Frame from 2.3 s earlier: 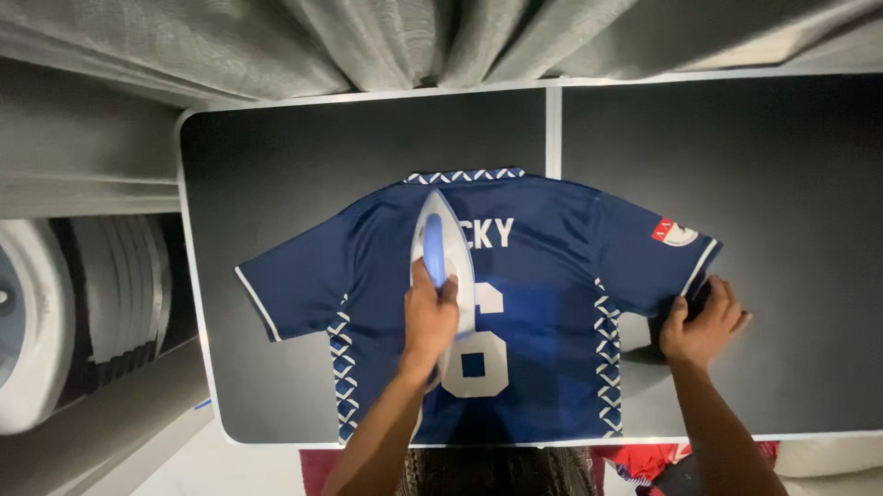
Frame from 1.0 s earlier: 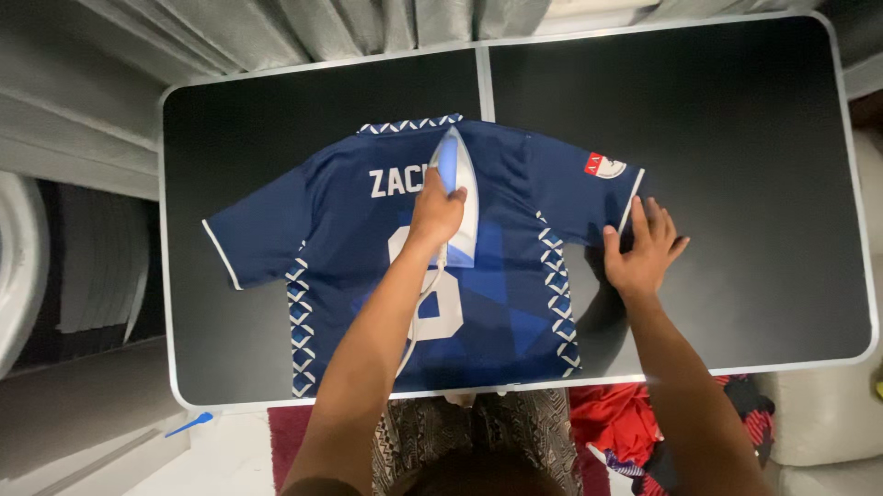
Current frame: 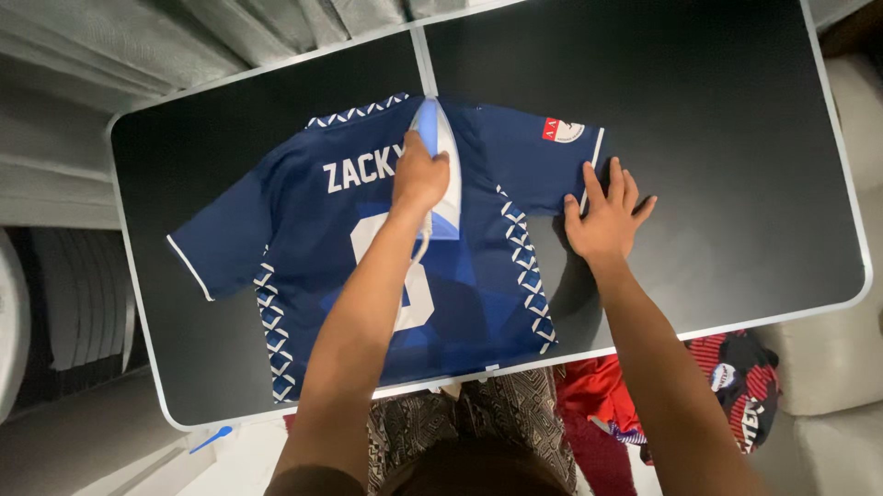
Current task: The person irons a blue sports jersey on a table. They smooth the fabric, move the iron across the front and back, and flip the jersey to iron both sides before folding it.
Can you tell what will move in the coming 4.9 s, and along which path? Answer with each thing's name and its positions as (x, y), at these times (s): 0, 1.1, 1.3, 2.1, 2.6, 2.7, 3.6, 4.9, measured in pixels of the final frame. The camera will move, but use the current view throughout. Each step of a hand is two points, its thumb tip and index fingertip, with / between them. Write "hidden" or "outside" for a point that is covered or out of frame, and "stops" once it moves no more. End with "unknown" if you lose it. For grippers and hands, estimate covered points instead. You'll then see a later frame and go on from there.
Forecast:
white and blue iron: (436, 171) (447, 218) (378, 279) (171, 474) (227, 467) (224, 467) (268, 392) (417, 345)
left hand: (443, 158)/(416, 138) (441, 218)/(423, 194) (376, 280)/(367, 267) (216, 447)/(202, 435) (265, 428)/(239, 409) (263, 423)/(234, 404) (287, 355)/(248, 328) (434, 323)/(398, 286)
right hand: (568, 201)/(587, 167) (573, 199)/(588, 163) (590, 195)/(611, 166) (511, 334)/(523, 308) (440, 356)/(441, 331) (435, 357)/(434, 330) (419, 374)/(428, 324) (529, 352)/(560, 313)

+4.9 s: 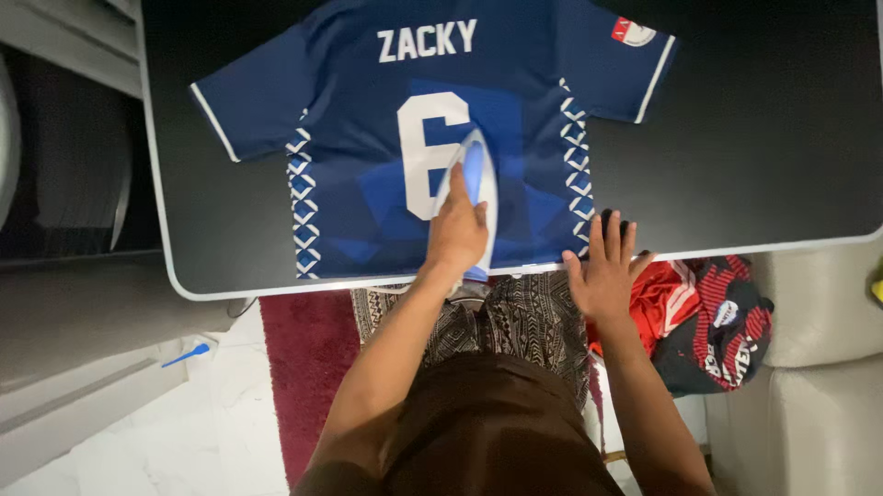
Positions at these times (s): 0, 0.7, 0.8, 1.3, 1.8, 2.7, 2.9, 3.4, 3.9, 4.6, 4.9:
white and blue iron: (476, 201) (567, 175) (572, 172) (557, 167) (415, 247) (116, 286) (134, 295) (169, 300) (197, 288) stops
left hand: (481, 203)/(450, 162) (578, 182)/(547, 133) (582, 176)/(551, 127) (581, 168)/(543, 118) (434, 235)/(411, 196) (224, 277)/(199, 269) (234, 280)/(210, 271) (251, 284)/(222, 273) (443, 260)/(434, 250) (582, 157)/(586, 129) (610, 64)/(603, 29)
right hand: (566, 252)/(599, 219) (587, 248)/(591, 248) (588, 249)/(590, 249) (589, 249)/(591, 250) (590, 249)/(592, 249) (593, 253)/(599, 247) (595, 252)/(601, 246) (586, 252)/(601, 245) (557, 239)/(564, 234) (510, 269)/(513, 256) (523, 247)/(519, 238)

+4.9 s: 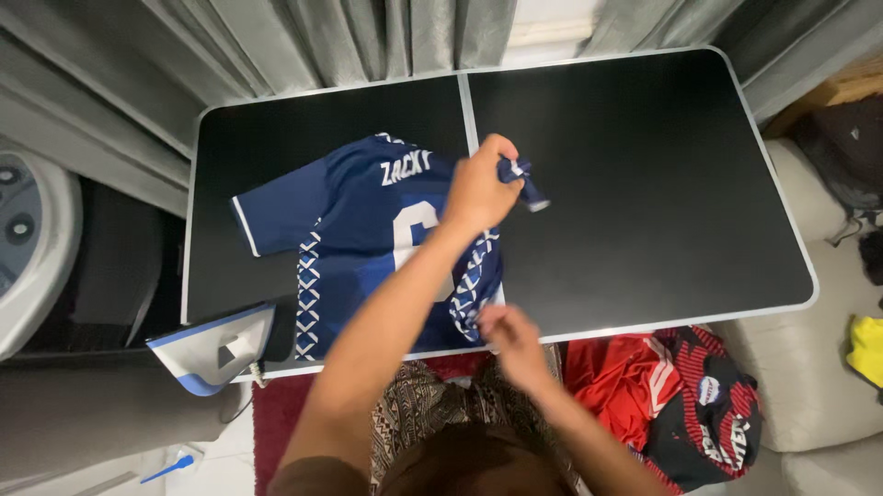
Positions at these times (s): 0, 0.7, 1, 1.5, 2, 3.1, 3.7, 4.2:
blue sports jersey: (403, 245) (398, 308) (397, 309) (384, 321) (405, 351) (386, 166) (394, 176) (389, 188)
left hand: (521, 180)/(511, 157) (372, 380)/(362, 371) (377, 386)/(368, 352) (390, 407)/(398, 385) (312, 461)/(320, 435) (283, 147)/(218, 101) (321, 289)/(292, 269) (250, 231)/(244, 232)
right hand: (487, 329)/(482, 321) (466, 319)/(467, 299) (454, 360)/(450, 328) (420, 401)/(410, 368) (526, 273)/(518, 262) (455, 107)/(468, 45) (483, 292)/(498, 274) (551, 223)/(547, 220)

